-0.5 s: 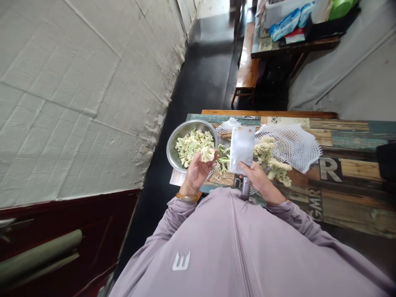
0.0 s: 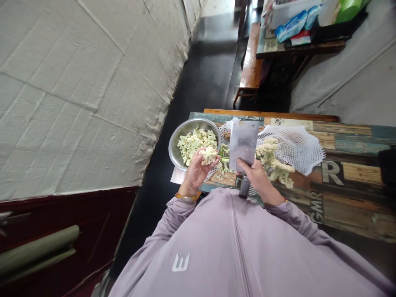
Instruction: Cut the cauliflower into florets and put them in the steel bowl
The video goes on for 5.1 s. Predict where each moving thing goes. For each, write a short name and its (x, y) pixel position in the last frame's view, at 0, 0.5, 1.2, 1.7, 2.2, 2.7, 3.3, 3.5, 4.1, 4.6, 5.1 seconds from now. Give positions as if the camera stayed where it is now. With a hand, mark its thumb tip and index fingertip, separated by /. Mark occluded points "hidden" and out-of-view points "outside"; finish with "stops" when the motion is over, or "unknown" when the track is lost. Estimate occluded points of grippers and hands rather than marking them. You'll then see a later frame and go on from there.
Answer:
steel cleaver: (243, 146) (218, 148) (203, 151) (200, 147) (203, 139) (199, 137) (195, 137) (196, 137) (201, 139) (203, 144) (201, 145)
cauliflower sprig: (209, 155) (199, 154) (196, 153) (195, 153) (191, 151) (190, 150) (183, 151) (186, 149) (193, 151) (195, 152) (197, 152)
left hand: (205, 154)/(207, 149) (200, 158)/(196, 145) (199, 157)/(196, 147) (197, 154)/(196, 144) (192, 152)/(193, 145) (189, 150)/(189, 145) (181, 147)/(185, 147) (185, 149)/(189, 147) (188, 147)/(195, 150) (195, 154)/(196, 148) (200, 154)/(201, 149)
right hand: (237, 161)/(238, 164) (218, 164)/(224, 174) (209, 164)/(203, 161) (205, 160)/(201, 159) (199, 151)/(204, 156) (196, 149)/(201, 154) (198, 147)/(200, 147) (199, 147)/(203, 152) (203, 153)/(211, 160) (208, 158)/(213, 164) (209, 158)/(203, 154)

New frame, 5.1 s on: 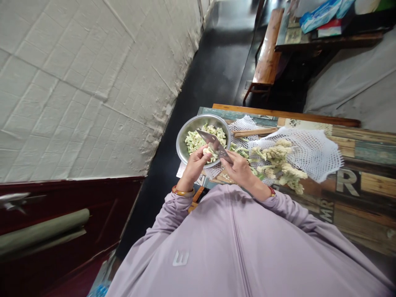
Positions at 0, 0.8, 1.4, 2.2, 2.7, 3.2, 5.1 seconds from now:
steel cleaver: (214, 144) (214, 138) (200, 151) (214, 124) (285, 141) (334, 186) (247, 168)
cauliflower sprig: (209, 152) (208, 148) (202, 149) (191, 146) hidden hidden hidden
left hand: (212, 154)/(213, 148) (209, 153)/(212, 143) (208, 152)/(206, 153) (192, 145)/(189, 141) (208, 146)/(208, 145) (257, 158)/(257, 156) unknown
right hand: (222, 159)/(216, 154) (218, 150)/(217, 154) (211, 157)/(206, 153) (211, 135)/(213, 139) (273, 149)/(274, 152) (314, 186)/(311, 188) (259, 180)/(253, 171)

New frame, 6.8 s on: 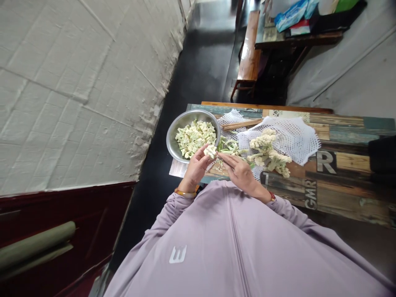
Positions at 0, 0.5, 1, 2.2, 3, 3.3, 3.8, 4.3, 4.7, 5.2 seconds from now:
steel cleaver: (213, 157) (203, 152) (204, 148) (209, 139) (206, 118) (185, 120) (189, 128) (188, 129) (189, 127) (187, 129)
cauliflower sprig: (210, 151) (202, 148) (207, 146) (201, 146) (180, 138) (178, 135) (182, 132) stops
left hand: (210, 155)/(210, 145) (205, 152)/(205, 143) (210, 150)/(210, 146) (205, 150)/(204, 144) (179, 140)/(184, 134) (175, 134)/(181, 130) (182, 134)/(183, 128) (183, 133)/(185, 124) stops
right hand: (226, 165)/(216, 154) (219, 164)/(206, 152) (219, 161)/(209, 149) (211, 152)/(216, 160) (202, 132)/(209, 137) (187, 133)/(191, 137) (189, 140)/(192, 146) (189, 141)/(191, 147) (188, 140)/(191, 145) (187, 141)/(188, 141)

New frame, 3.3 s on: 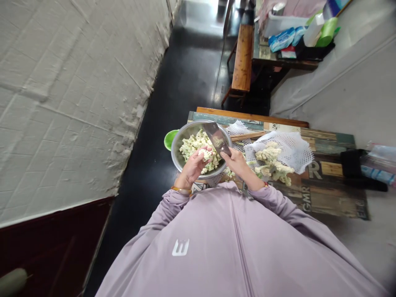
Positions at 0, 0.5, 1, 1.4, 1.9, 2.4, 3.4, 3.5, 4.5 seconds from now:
steel cleaver: (217, 139) (226, 149) (226, 150) (227, 148) (221, 149) (214, 148) (227, 153) (229, 152) (326, 162)
cauliflower sprig: (205, 153) (212, 151) (214, 150) (212, 148) (212, 150) (209, 153) (217, 163) (219, 163) hidden
left hand: (205, 153)/(207, 148) (214, 154)/(211, 146) (218, 153)/(214, 143) (214, 152)/(212, 142) (215, 153)/(213, 142) (214, 155)/(211, 146) (219, 164)/(220, 157) (220, 165)/(220, 158) (261, 162)/(260, 162)
right hand: (221, 153)/(222, 157) (230, 164)/(229, 168) (231, 165)/(228, 169) (230, 164)/(228, 167) (224, 163)/(220, 161) (218, 161)/(213, 155) (227, 168)/(229, 171) (231, 167)/(233, 171) (313, 167)/(307, 166)

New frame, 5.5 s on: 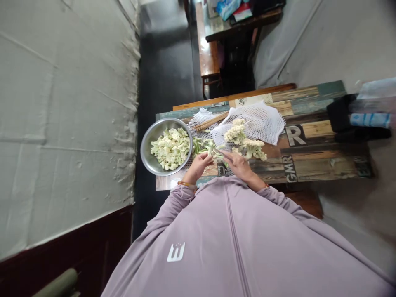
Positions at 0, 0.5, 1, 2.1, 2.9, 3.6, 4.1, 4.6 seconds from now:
steel cleaver: (218, 152) (203, 162) (226, 143) (184, 145) (178, 144) (176, 147) (213, 147) (275, 156)
small cauliflower sprig: (210, 154) (206, 156) (203, 158) (172, 160) (161, 155) (158, 152) hidden hidden
left hand: (214, 157)/(213, 159) (209, 163)/(205, 164) (203, 161)/(204, 154) (169, 160)/(173, 157) (160, 154)/(163, 152) (158, 152)/(158, 147) (200, 150)/(201, 148) (241, 152)/(239, 144)
right hand: (225, 158)/(220, 154) (217, 166)/(209, 161) (224, 155)/(224, 156) (183, 160)/(192, 166) (177, 158)/(185, 163) (179, 160)/(186, 166) (211, 159)/(213, 164) (263, 163)/(258, 167)

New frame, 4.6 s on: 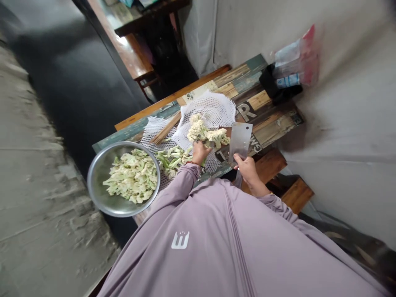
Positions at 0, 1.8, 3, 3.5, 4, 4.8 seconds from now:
steel cleaver: (240, 143) (181, 181) (159, 175) (137, 184) (120, 188) (103, 196)
cauliflower sprig: (204, 142) hidden (154, 193) (129, 202) (111, 203) (106, 203)
right hand: (233, 154)/(231, 159) (198, 177)/(187, 173) (170, 191)/(184, 192) (148, 200)/(163, 200) (129, 205)/(145, 205) (120, 205)/(119, 198)

